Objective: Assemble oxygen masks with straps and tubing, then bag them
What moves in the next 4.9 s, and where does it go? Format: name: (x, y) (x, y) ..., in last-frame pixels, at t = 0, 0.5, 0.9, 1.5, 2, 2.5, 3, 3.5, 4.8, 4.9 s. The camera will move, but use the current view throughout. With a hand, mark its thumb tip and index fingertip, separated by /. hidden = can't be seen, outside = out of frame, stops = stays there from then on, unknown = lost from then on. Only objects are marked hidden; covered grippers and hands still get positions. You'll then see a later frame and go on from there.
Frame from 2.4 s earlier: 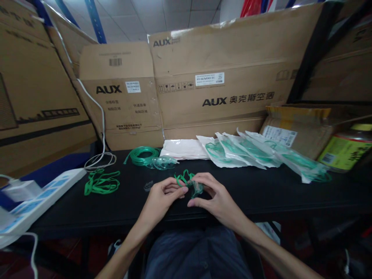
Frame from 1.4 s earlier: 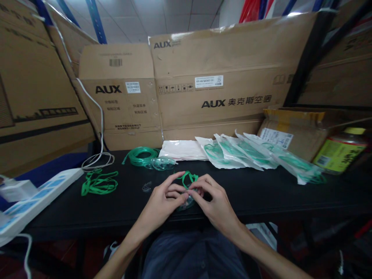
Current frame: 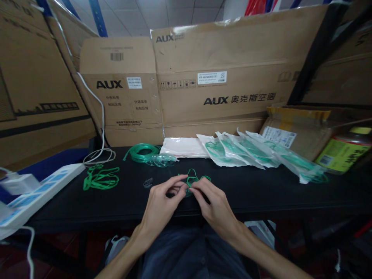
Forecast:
clear oxygen mask: (188, 189) (186, 188) (187, 185) (190, 188) (192, 188) (193, 185) (192, 184) (192, 183) (192, 174) (190, 173)
green elastic strap: (193, 178) (191, 180) (191, 178) (194, 180) (193, 177) (195, 169) (196, 174) (196, 175) (201, 170) (197, 175)
left hand: (187, 187)/(189, 178) (184, 183)/(186, 176) (182, 181)/(183, 173) (176, 173)/(181, 170) (181, 173)/(184, 176) (181, 162)/(181, 162) (189, 172)/(189, 159) (188, 173)/(188, 160) (180, 165)/(184, 175) (182, 166)/(186, 178)
right hand: (193, 190)/(189, 194) (193, 193)/(192, 199) (198, 180)/(198, 180) (197, 178)/(198, 179) (198, 176)/(197, 181) (203, 171)/(198, 179) (201, 173)/(195, 179) (201, 172)/(196, 178) (197, 187)/(192, 184) (198, 188)/(190, 187)

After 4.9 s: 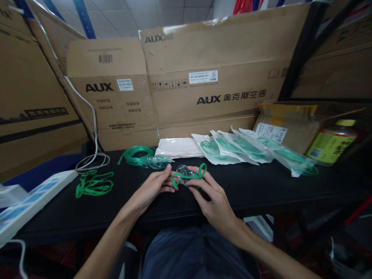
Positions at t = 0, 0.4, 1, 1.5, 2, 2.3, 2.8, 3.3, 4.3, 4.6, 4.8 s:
clear oxygen mask: (184, 174) (184, 171) (188, 174) (186, 177) (186, 176) (185, 176) (183, 177) (199, 175) (198, 173) (199, 176) (195, 177)
green elastic strap: (191, 175) (187, 180) (185, 196) (187, 195) (186, 191) (191, 192) (179, 197) (178, 196) (184, 192) (196, 193) (194, 202)
left hand: (175, 167)/(181, 179) (184, 181)/(184, 180) (183, 181)/(185, 179) (185, 186)/(188, 173) (179, 185)/(183, 180) (178, 182)/(179, 177) (178, 178)/(175, 176) (175, 171)/(175, 171) (186, 182)/(188, 185) (193, 191)/(197, 194) (192, 191)/(196, 193)
right hand: (192, 189)/(184, 189) (188, 194)/(182, 193) (189, 181)/(185, 175) (191, 181)/(188, 186) (194, 180)/(193, 184) (201, 176)/(200, 181) (198, 186)/(183, 182) (199, 182)/(196, 172) (199, 174)/(199, 166) (202, 169)/(202, 170) (193, 177)/(194, 173)

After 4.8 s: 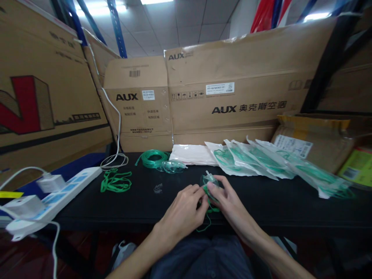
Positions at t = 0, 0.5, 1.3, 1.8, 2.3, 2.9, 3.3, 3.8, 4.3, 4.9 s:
clear oxygen mask: (210, 184) (222, 176) stops
green elastic strap: (208, 209) (209, 194) (221, 206) (220, 208) (220, 208) stops
coiled green tubing: (153, 159) (153, 159) (153, 159) (158, 156) (157, 154) (157, 156) (141, 147) (144, 150) (156, 159) (138, 141)
left hand: (206, 198)/(209, 201) (199, 183)/(201, 183) (153, 160)/(153, 160) (155, 158)/(154, 159) (158, 158)/(154, 155) (155, 162)/(153, 161) (140, 141)/(137, 145) (144, 142)/(140, 151) (156, 170)/(156, 164) (135, 133)/(136, 136)
right hand: (209, 184)/(209, 181) (214, 173)/(218, 173) (216, 174)/(218, 175) (215, 175)/(216, 176) stops

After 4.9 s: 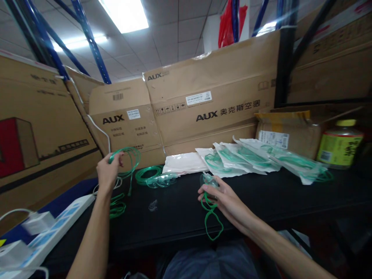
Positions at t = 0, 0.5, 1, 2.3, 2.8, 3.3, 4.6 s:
clear oxygen mask: (209, 182) (214, 183) (221, 201) (200, 226) (204, 191) (202, 199) (205, 206)
green elastic strap: (212, 218) (215, 221) (237, 239) (218, 254) (205, 225) (203, 231) (215, 236)
coiled green tubing: (126, 162) (165, 144) (184, 198) (189, 205) stops
left hand: (123, 154)/(125, 157) (150, 132)/(153, 136) (178, 202)/(171, 212) (192, 224)/(201, 211) (186, 227)/(199, 219) (185, 207)/(191, 202) (189, 202)/(192, 203)
right hand: (203, 185)/(206, 183) (207, 187)/(208, 185) (220, 212)/(212, 203) (199, 228)/(196, 229) (202, 183)/(201, 191) (199, 186)/(197, 195) (197, 197)/(200, 211)

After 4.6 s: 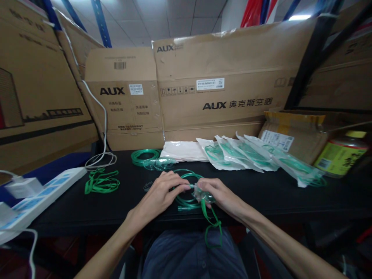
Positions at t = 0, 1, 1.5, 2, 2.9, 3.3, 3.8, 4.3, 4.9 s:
clear oxygen mask: (203, 193) (200, 193) (201, 195) (202, 194) (203, 181) (201, 180) (203, 168) (219, 167) (224, 167)
green elastic strap: (211, 222) (207, 225) (209, 224) (208, 224) (221, 211) (216, 210) (207, 186) (223, 189) (227, 188)
coiled green tubing: (186, 189) (185, 193) (185, 191) (187, 191) (190, 193) (185, 191) (189, 179) (207, 181) (209, 182)
left hand: (188, 188)/(190, 189) (191, 181)/(185, 197) (188, 186)/(187, 192) (183, 183)/(186, 192) (194, 219)/(187, 205) (189, 210)/(187, 206) (206, 190)/(205, 183) (190, 160)/(189, 155) (182, 153)/(185, 154)
right hand: (197, 184)/(198, 198) (193, 187)/(189, 197) (196, 184)/(197, 199) (197, 182)/(196, 197) (196, 182)/(204, 173) (196, 174)/(200, 164) (200, 167)/(196, 170) (218, 168)/(216, 174) (222, 167)/(219, 173)

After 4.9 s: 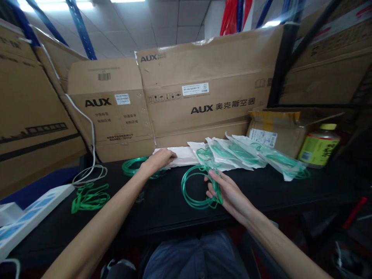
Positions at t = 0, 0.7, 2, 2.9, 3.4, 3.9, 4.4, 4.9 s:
clear oxygen mask: (212, 170) (240, 183) (236, 187) (236, 186) (240, 187) (218, 198) (208, 204) (197, 191)
green elastic strap: (216, 191) (247, 210) (246, 213) (246, 213) (248, 218) (230, 229) (227, 232) (220, 230)
coiled green tubing: (199, 187) (225, 209) (225, 214) (224, 210) (222, 218) (207, 236) (203, 243) (202, 236)
white packaging pouch: (179, 156) (180, 180) (180, 194) (180, 193) (180, 186) (180, 183) (184, 181) (175, 178)
left hand: (173, 159)/(177, 160) (158, 176)/(164, 178) (185, 224)/(185, 224) (176, 217)/(184, 215) (184, 196)/(186, 196) (196, 188)/(199, 180) (203, 192)/(207, 186) (207, 204)/(212, 199)
right hand: (209, 170)/(208, 177) (246, 190)/(237, 197) (239, 194)/(235, 201) (238, 196)/(234, 199) (243, 198)/(234, 203) (220, 211)/(214, 206) (215, 204)/(208, 210) (202, 194)/(207, 206)

